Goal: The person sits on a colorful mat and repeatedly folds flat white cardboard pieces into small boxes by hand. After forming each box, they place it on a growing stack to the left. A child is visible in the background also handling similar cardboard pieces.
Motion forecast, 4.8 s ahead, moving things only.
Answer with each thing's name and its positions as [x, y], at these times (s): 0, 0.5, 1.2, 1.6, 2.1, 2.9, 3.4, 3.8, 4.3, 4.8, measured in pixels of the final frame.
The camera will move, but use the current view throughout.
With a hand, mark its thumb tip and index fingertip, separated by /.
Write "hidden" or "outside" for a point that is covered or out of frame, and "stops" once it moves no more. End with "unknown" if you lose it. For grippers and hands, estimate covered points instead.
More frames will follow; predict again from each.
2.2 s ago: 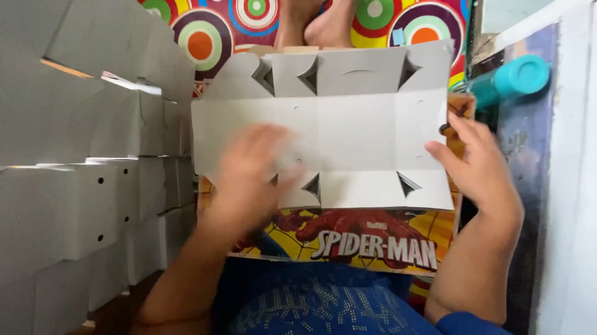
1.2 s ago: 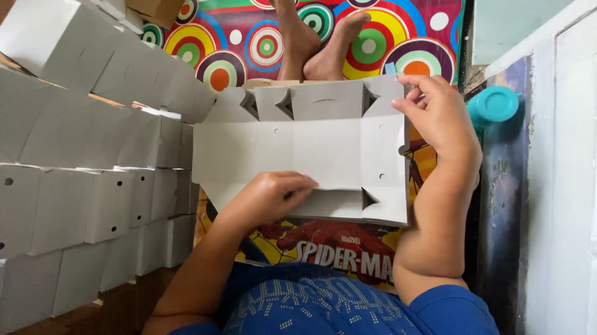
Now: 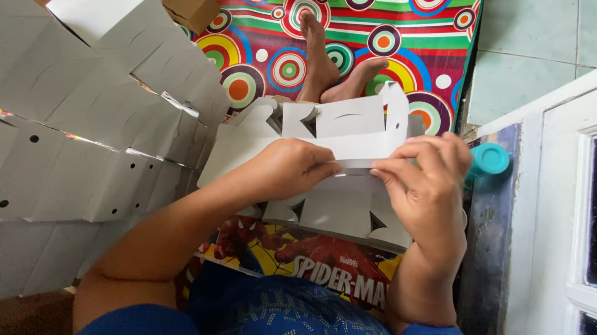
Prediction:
white cardboard folding box: [322, 144] [338, 147] [348, 145] [350, 144] [353, 142] [390, 181] [377, 169] [368, 172] [364, 181] [358, 181]
left hand: [337, 169]/[317, 175] [283, 204]/[294, 206] [343, 168]/[338, 145] [354, 173]/[348, 150] [364, 188]/[364, 162] [308, 168]/[319, 172] [370, 244]/[331, 123] [331, 217]/[312, 133] [318, 215]/[324, 142] [326, 217]/[331, 146]
right hand: [370, 164]/[375, 165] [403, 166]/[417, 152] [402, 180]/[414, 174] [394, 183]/[406, 178] [392, 190]/[403, 182] [497, 196]/[510, 130] [376, 201]/[378, 182] [426, 209]/[428, 181] [378, 201]/[388, 167] [361, 198]/[367, 177]

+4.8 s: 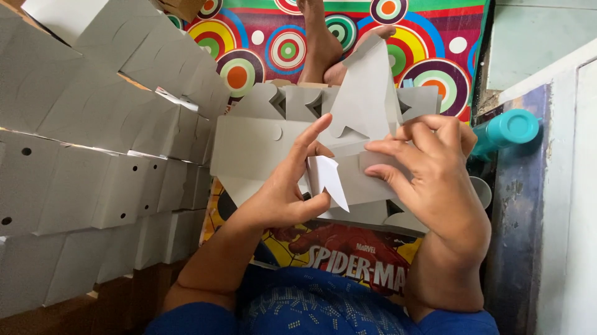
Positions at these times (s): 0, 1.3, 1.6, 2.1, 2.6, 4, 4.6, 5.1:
white cardboard folding box: [359, 151] [359, 153] [359, 153] [356, 155] [354, 157] [354, 152] [349, 124] [332, 105]
left hand: [328, 192]/[327, 116] [323, 151]/[330, 143] [318, 147]/[313, 147] [329, 147]/[318, 155] [342, 173]/[318, 155] [350, 160]/[342, 157] [264, 165]/[340, 122] [252, 165]/[308, 113]
right hand: [364, 169]/[369, 146] [362, 214]/[367, 145] [362, 212]/[367, 145] [359, 211]/[364, 146] [364, 208]/[359, 150] [362, 207]/[362, 140] [352, 186]/[386, 137] [458, 150]/[483, 122]

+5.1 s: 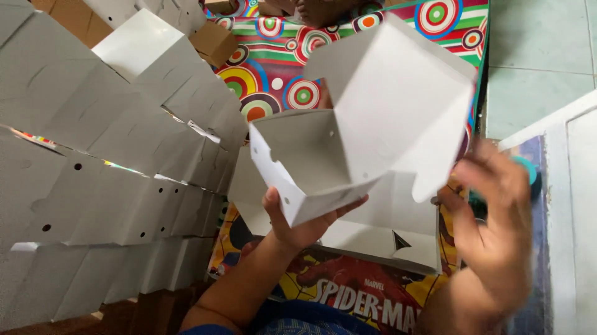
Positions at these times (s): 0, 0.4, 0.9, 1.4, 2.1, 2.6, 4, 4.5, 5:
white cardboard folding box: [340, 144] [356, 152] [337, 157] [341, 159] [353, 189] [354, 193] [343, 170] [344, 167] [341, 160]
left hand: [269, 191]/[319, 150] [300, 177]/[347, 152] [303, 171]/[354, 153] [308, 179]/[350, 157] [346, 246]/[305, 172] [346, 251]/[308, 176] [343, 221]/[300, 156] [323, 211]/[295, 145] [329, 218]/[301, 155]
right hand: [447, 187]/[464, 163] [394, 191]/[410, 157] [371, 189]/[375, 168] [362, 229]/[377, 189] [412, 179]/[383, 171] [395, 201]/[368, 195] [342, 211]/[377, 149] [342, 208]/[372, 152] [343, 204]/[370, 153]

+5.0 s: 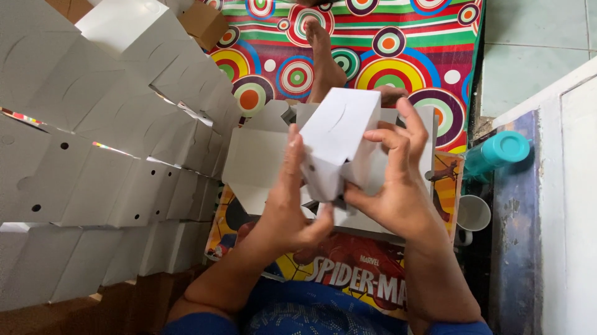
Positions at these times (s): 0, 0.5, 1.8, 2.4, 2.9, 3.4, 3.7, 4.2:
white cardboard folding box: [338, 144] [337, 154] [337, 150] [337, 151] [335, 151] [357, 139] [377, 128] outside
left hand: [326, 205]/[295, 139] [326, 184]/[278, 124] [331, 196]/[290, 131] [328, 187]/[280, 134] [292, 165]/[272, 126] [369, 193]/[358, 129] [371, 182]/[391, 95] outside
right hand: [340, 190]/[368, 136] [334, 206]/[351, 134] [337, 194]/[367, 126] [339, 183]/[364, 128] [373, 166]/[392, 112] [390, 152]/[424, 101] [404, 148]/[448, 93] [397, 156]/[440, 98]

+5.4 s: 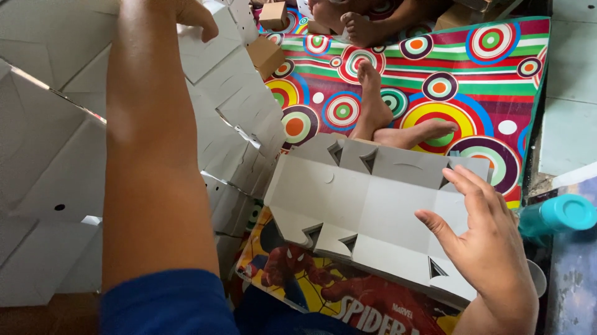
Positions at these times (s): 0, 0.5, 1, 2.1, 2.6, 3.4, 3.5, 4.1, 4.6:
white cardboard folding box: [368, 207] [368, 207] [368, 207] [369, 192] [377, 179] [391, 192] [391, 192] [407, 197] [402, 186]
right hand: [422, 217]/[448, 172] [420, 224]/[444, 176] [436, 227]/[463, 182] [453, 235]/[479, 194] [491, 207]/[493, 200] [447, 209]/[449, 213] [440, 211]/[443, 214] [456, 217]/[454, 218] [519, 216]/[511, 217]

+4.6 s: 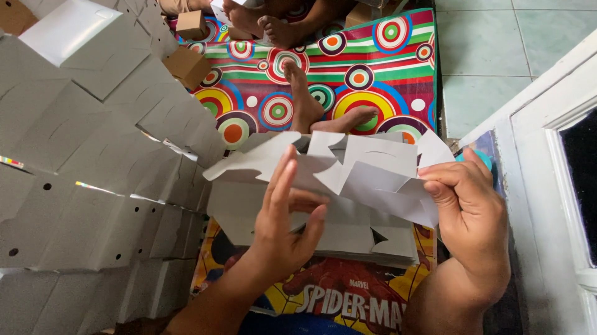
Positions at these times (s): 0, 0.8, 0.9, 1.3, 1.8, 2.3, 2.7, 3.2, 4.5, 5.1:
white cardboard folding box: [340, 175] [343, 180] [342, 177] [337, 164] [349, 169] [355, 176] [359, 162] [355, 190] [367, 198] [363, 204]
left hand: [319, 208]/[293, 169] [332, 193]/[323, 156] [337, 193]/[327, 159] [348, 193]/[341, 170] [359, 202]/[357, 174] [355, 210]/[348, 191] [287, 181]/[305, 190] [303, 180]/[306, 165] [340, 193]/[315, 137] [339, 194]/[334, 151]
right hand: [431, 181]/[427, 183] [402, 186]/[403, 194] [396, 188]/[399, 194] [389, 191]/[390, 195] [387, 189]/[388, 193] [384, 205]/[393, 178] [444, 188]/[456, 142] [422, 185]/[422, 140] [408, 198]/[411, 155] [385, 198]/[396, 167]

